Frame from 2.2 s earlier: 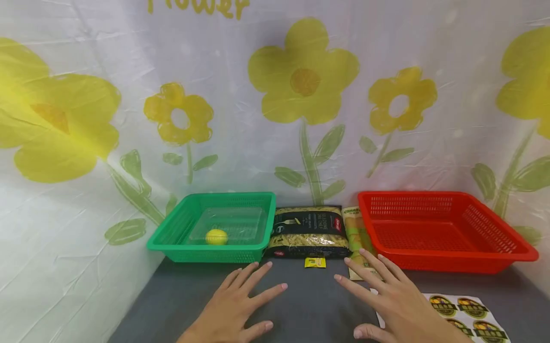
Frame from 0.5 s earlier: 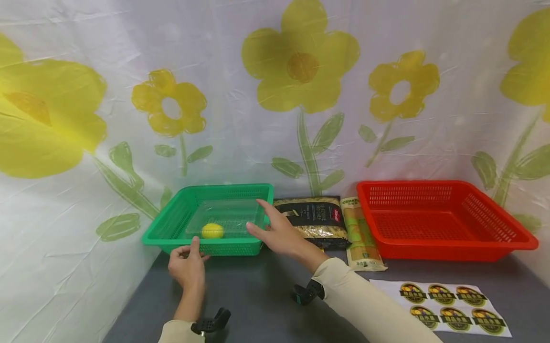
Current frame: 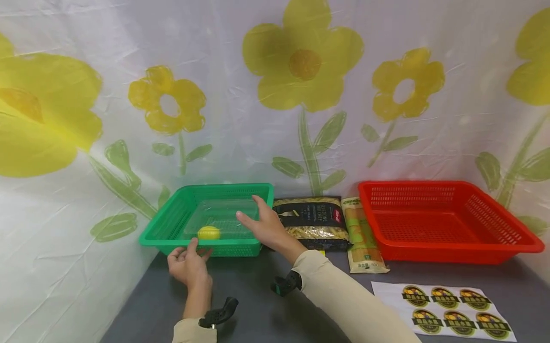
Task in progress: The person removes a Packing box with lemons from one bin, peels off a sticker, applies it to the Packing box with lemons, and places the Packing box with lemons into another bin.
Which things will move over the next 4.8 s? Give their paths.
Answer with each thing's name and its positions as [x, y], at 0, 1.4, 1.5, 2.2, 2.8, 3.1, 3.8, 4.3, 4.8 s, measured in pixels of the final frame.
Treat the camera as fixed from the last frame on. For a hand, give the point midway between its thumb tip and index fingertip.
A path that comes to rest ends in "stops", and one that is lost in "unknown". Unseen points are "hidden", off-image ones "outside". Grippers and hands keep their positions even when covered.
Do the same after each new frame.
clear plastic box with lemon: [223, 219] [214, 219] [213, 218] [217, 213] [221, 206] [221, 203] [245, 211] [272, 222] [295, 241]

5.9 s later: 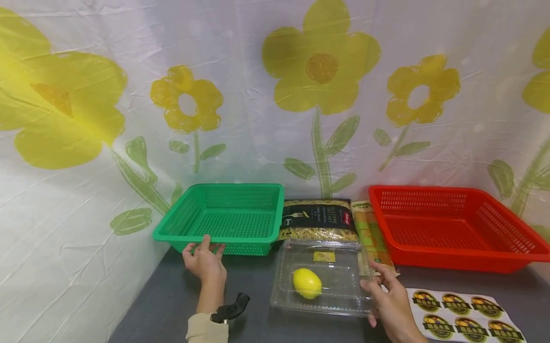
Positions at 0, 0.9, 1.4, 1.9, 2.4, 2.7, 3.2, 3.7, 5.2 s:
round black and gold sticker: [426, 301] [426, 301] [426, 301] [425, 302] [425, 301] [424, 300] [423, 299] [398, 271] [325, 262]
left hand: [197, 237] [257, 252] [271, 261] [273, 264] stops
right hand: [356, 268] [390, 272] [410, 287] [411, 299] [412, 298] [412, 295] [412, 286] [388, 259] [317, 257]

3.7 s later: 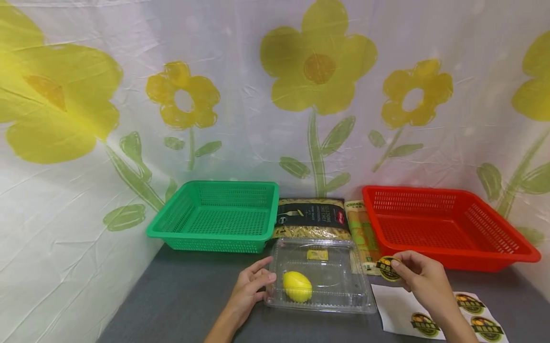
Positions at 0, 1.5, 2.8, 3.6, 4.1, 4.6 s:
clear plastic box with lemon: [319, 276] [318, 275] [320, 275] [319, 276] [318, 275] [323, 264]
round black and gold sticker: [389, 269] [318, 260] [318, 261] [318, 261] [318, 261] [320, 252]
right hand: [380, 258] [311, 254] [335, 238] [462, 226] [498, 257] unknown

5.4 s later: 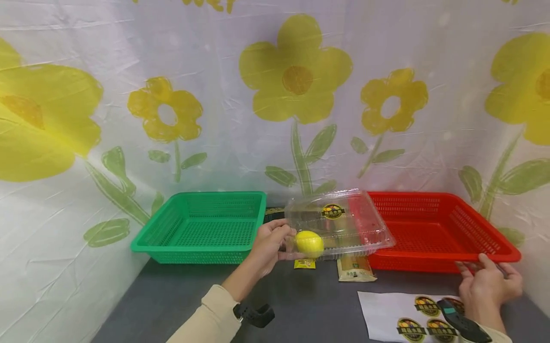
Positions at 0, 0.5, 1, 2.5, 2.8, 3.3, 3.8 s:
clear plastic box with lemon: [336, 224] [376, 209] [404, 211] [409, 229] stops
round black and gold sticker: [333, 212] [370, 196] [402, 197] [405, 220] stops
left hand: [285, 223] [324, 207] [359, 207] [374, 214] [353, 215] [322, 215] [295, 222]
right hand: [480, 257] [479, 253] [479, 253] [479, 252] [478, 252] [478, 252] [493, 245]

